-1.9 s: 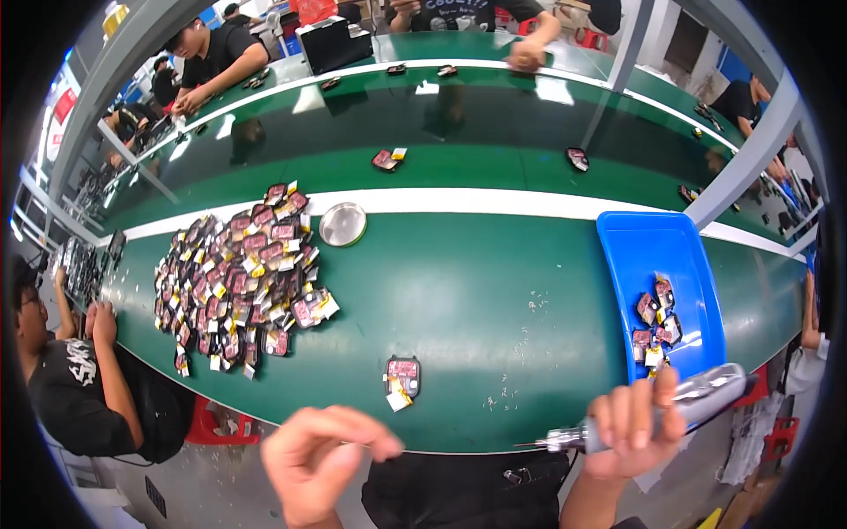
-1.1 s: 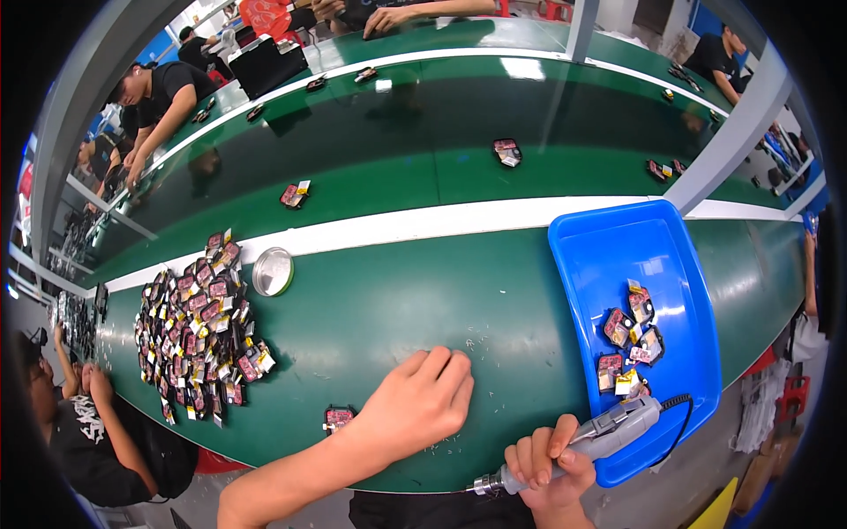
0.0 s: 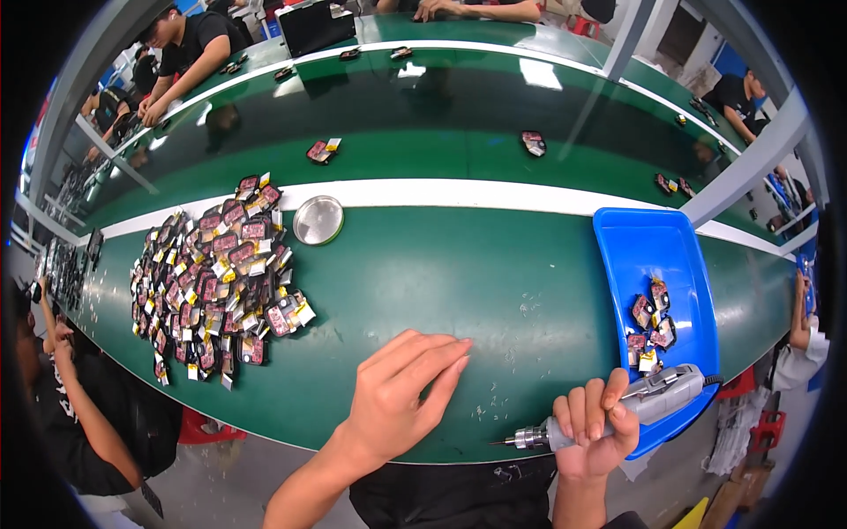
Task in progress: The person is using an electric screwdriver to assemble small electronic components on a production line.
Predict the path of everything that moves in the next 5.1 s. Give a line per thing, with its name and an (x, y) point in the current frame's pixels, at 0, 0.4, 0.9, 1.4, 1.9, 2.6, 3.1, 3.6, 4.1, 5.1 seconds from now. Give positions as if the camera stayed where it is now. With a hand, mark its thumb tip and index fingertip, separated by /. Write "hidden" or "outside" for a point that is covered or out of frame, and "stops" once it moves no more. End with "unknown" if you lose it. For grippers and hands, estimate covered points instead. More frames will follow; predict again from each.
grey electric screwdriver: (619, 409) (644, 406) (612, 415) (621, 417) (624, 419) (614, 414) (603, 398) (593, 399) (593, 409) (537, 464)
black casing with red circuit board and battery: (323, 151) (323, 151) (323, 151) (323, 151) (323, 151) (323, 151) (323, 151) (251, 146) (453, 430) (473, 424)
tiny silver screw: (472, 345) (472, 408) (474, 450) (481, 454) (491, 455) (501, 449) hidden hidden hidden hidden
left hand: (455, 356)/(465, 344) (459, 409)/(459, 404) (456, 441)/(470, 449) (468, 445)/(472, 462) (486, 447)/(484, 451) (491, 448)/(491, 454) (261, 171)/(252, 178) (261, 166)/(261, 153) (430, 436)/(445, 403) (444, 447)/(454, 417)
right hand: (619, 404)/(614, 401) (670, 393)/(661, 395) (669, 394)/(659, 396) (669, 397)/(657, 399) (669, 400)/(660, 402) (652, 397)/(644, 397) (623, 377)/(612, 381) (603, 382)/(600, 378) (605, 394)/(600, 395) (490, 479)/(490, 468)

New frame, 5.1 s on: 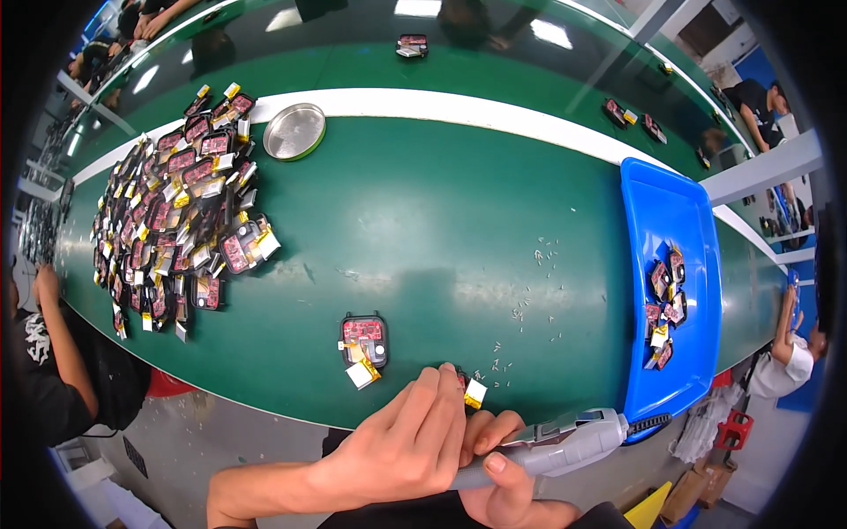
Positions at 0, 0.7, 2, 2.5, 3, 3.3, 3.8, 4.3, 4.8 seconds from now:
grey electric screwdriver: (543, 447) (615, 381) (625, 402) (617, 405) (606, 408) (605, 406) (606, 404) (619, 393) (615, 370)
black casing with red circuit board and battery: (464, 389) (472, 403) (475, 397) (477, 400) (479, 401) (480, 401) (480, 401) (483, 403) (483, 413)
left hand: (430, 416)/(444, 382) (445, 422)/(448, 393) (445, 427)/(450, 389) (440, 424)/(452, 391) (441, 422)/(452, 391) (440, 425)/(453, 392) (439, 428)/(454, 393) (456, 436)/(456, 394) (451, 433)/(453, 396)
right hand: (487, 464)/(486, 447) (653, 388)/(632, 378) (674, 409)/(652, 400) (663, 413)/(643, 403) (653, 418)/(633, 409) (654, 417)/(634, 408) (650, 413)/(629, 403) (670, 394)/(652, 382) (646, 373)/(634, 361)

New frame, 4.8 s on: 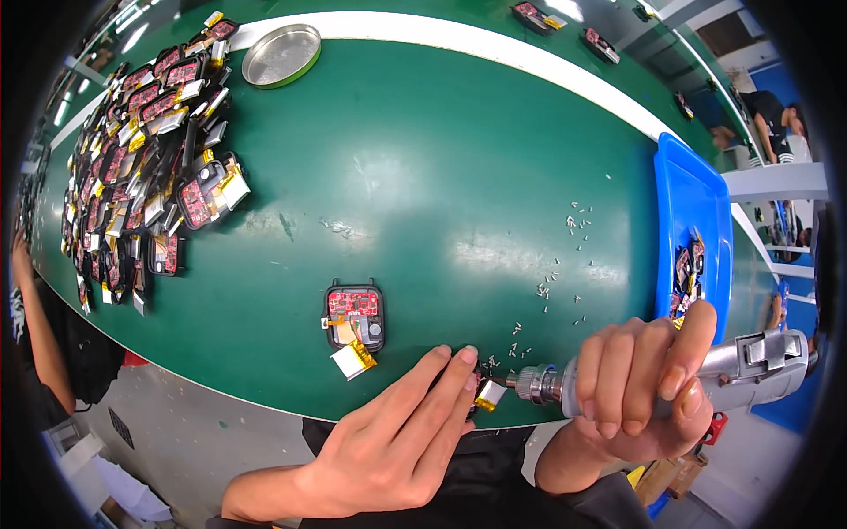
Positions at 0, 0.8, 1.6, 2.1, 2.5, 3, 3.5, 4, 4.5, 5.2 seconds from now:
grey electric screwdriver: (662, 377) (657, 381) (657, 409) (653, 403) (651, 397) (659, 380) (652, 384) (668, 401) (672, 394) (647, 358)
black casing with red circuit board and battery: (482, 390) (480, 388) (483, 387) (481, 387) (482, 386) (482, 389) (486, 392) (480, 372) (89, 143) hidden
left hand: (451, 417)/(457, 379) (455, 418)/(457, 383) (447, 405)/(460, 376) (444, 405)/(460, 376) (450, 405)/(460, 376) (452, 417)/(459, 375) (459, 412)/(462, 378) (441, 403)/(454, 363) (116, 191)/(92, 153) (509, 286)/(539, 250)
right hand: (696, 387)/(680, 369) (692, 414)/(680, 380) (699, 440)/(689, 420) (700, 427)/(688, 411) (701, 425)/(682, 403) (706, 399)/(686, 378) (667, 412)/(653, 393) (542, 443)/(546, 415) (672, 404)/(659, 394) (632, 364)/(623, 364)

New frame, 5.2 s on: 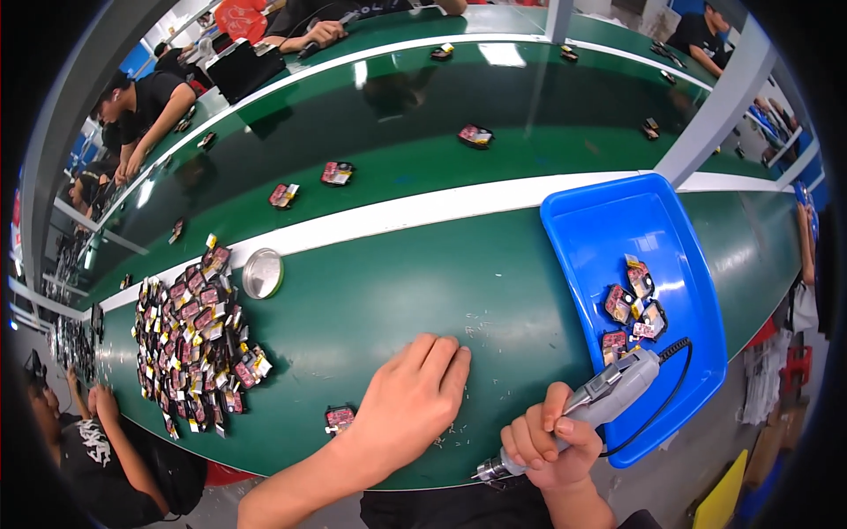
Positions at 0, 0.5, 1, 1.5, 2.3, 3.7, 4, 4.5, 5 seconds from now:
grey electric screwdriver: (582, 410) (584, 413) (548, 464) (530, 474) (564, 442) (605, 382) (619, 374) (605, 374) (568, 434)
black casing with red circuit board and battery: (176, 231) (176, 231) (176, 231) (176, 231) (176, 231) (176, 231) (162, 218) (147, 214) (417, 454)
left hand: (447, 387)/(459, 356) (397, 419)/(399, 409) (408, 494)/(410, 489) (407, 493)/(417, 495) (407, 482)/(408, 459) (186, 236)/(173, 227) (193, 226)/(179, 221) (178, 227)/(176, 215) (377, 468)/(401, 440)
right hand: (565, 420)/(555, 422) (565, 423)/(557, 427) (587, 448)/(577, 450) (569, 460)/(559, 463) (592, 416)/(583, 423) (556, 398)/(549, 402) (554, 399)/(548, 402) (557, 396)/(553, 400) (566, 435)/(555, 435)

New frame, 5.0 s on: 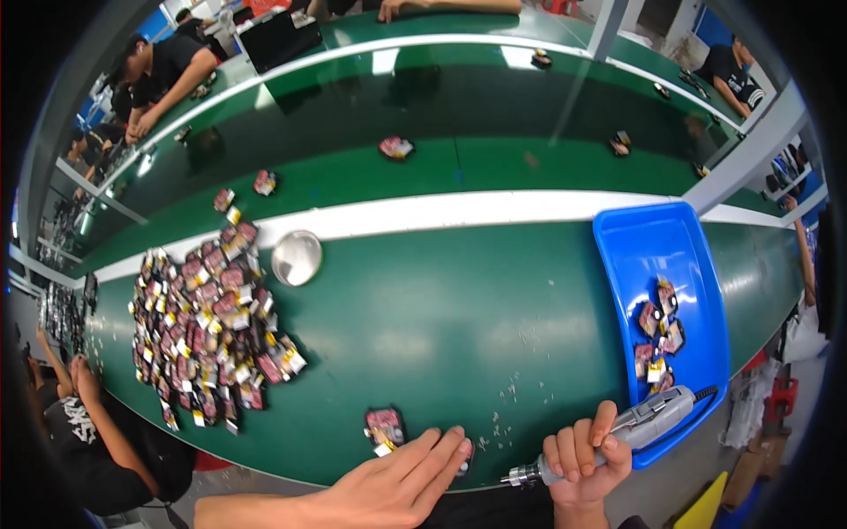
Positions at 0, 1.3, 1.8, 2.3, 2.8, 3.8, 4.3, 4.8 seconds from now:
grey electric screwdriver: (611, 436) (591, 463) (577, 449) (577, 475) (614, 469) (658, 382) (641, 394) (629, 409)
black casing with red circuit board and battery: (463, 456) (469, 466) (473, 467) (477, 467) (429, 495) hidden hidden hidden
black casing with red circuit board and battery: (265, 183) (265, 183) (265, 183) (265, 183) (265, 183) (265, 183) (201, 179) (321, 154)
black casing with red circuit board and battery: (224, 200) (224, 200) (224, 200) (224, 200) (224, 200) (190, 210) hidden hidden
left hand: (425, 471)/(458, 444) (436, 487)/(450, 461) (444, 484)/(455, 461) (447, 486)/(455, 463) (399, 490)/(407, 461) (201, 222)/(200, 202) (216, 209)/(217, 190) (278, 187)/(290, 162)
right hand: (610, 438)/(600, 438) (621, 471)/(596, 458) (592, 456)/(577, 445) (509, 503)/(527, 489) (593, 497)/(595, 481) (593, 422)/(584, 423) (588, 425)/(579, 426) (581, 427)/(576, 430)

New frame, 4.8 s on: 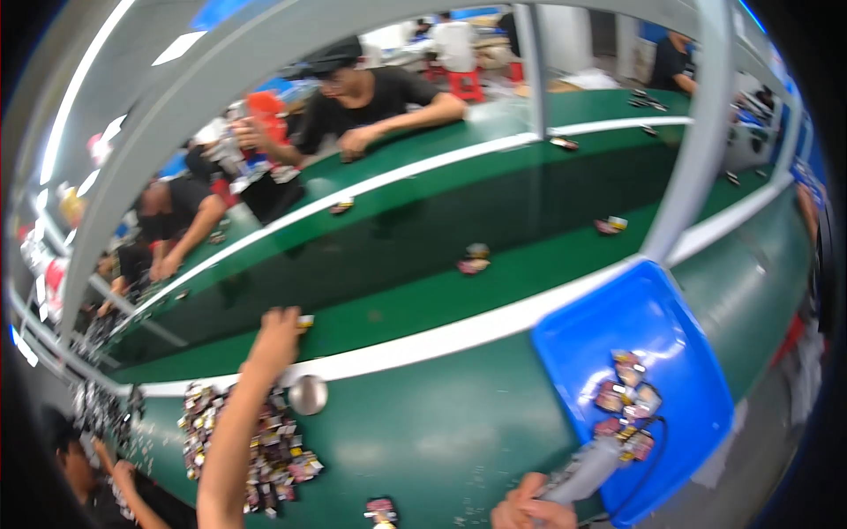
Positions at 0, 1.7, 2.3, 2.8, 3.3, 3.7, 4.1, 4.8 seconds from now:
grey electric screwdriver: (576, 479) (560, 492) (537, 517) outside outside outside outside outside
black casing with red circuit board and battery: (381, 512) (381, 512) (381, 512) (381, 512) (381, 512) (385, 508) (394, 510) (215, 441)
black casing with red circuit board and battery: (302, 323) (597, 368) stops
left hand: (286, 336)/(291, 316) (466, 430)/(471, 416) outside outside outside (383, 524)/(376, 505) (385, 520)/(386, 501) (219, 445)/(212, 435)
right hand: (526, 500)/(523, 502) (533, 502)/(528, 503) (543, 506)/(541, 508) outside outside (541, 521)/(540, 517) outside outside

